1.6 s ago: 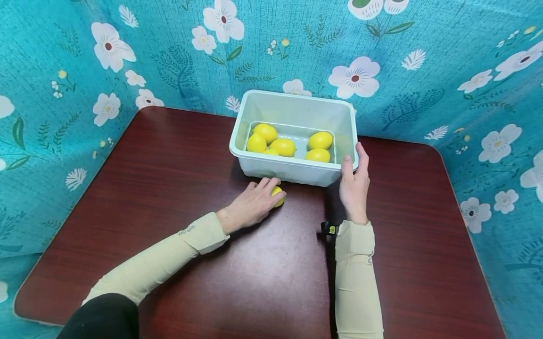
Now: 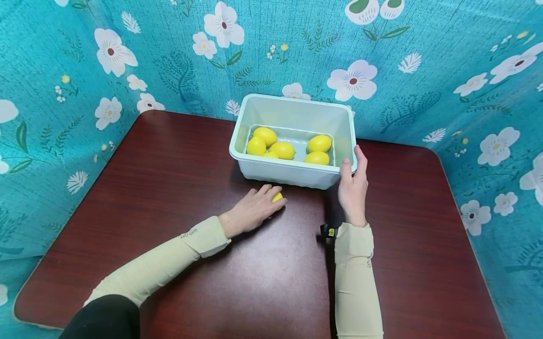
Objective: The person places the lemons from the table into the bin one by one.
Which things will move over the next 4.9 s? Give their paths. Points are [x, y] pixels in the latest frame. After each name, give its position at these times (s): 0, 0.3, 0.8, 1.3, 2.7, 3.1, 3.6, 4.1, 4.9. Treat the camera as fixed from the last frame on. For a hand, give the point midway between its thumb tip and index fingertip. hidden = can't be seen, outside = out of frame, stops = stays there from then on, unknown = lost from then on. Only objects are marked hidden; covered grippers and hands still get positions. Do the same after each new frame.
yellow lemon: [275, 200] [275, 200] [275, 200] [275, 200] [277, 198] [281, 198] [287, 197] [291, 191] [294, 175]
left hand: [282, 205] [282, 205] [283, 204] [283, 207] [283, 206] [287, 206] [294, 205] [299, 199] [301, 180]

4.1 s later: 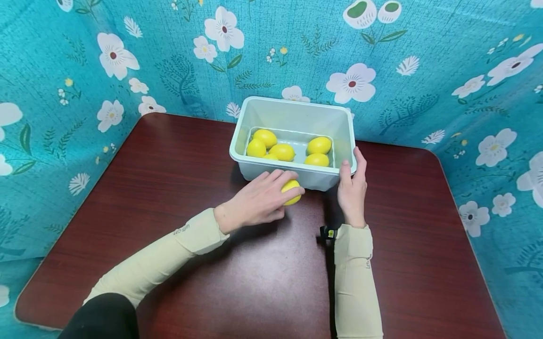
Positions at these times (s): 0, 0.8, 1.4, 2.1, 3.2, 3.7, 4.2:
yellow lemon: [290, 192] [293, 176] [291, 156] [290, 147] [289, 147] [278, 134] [296, 141]
left hand: [298, 201] [300, 182] [296, 160] [295, 152] [296, 152] [295, 150] [277, 147]

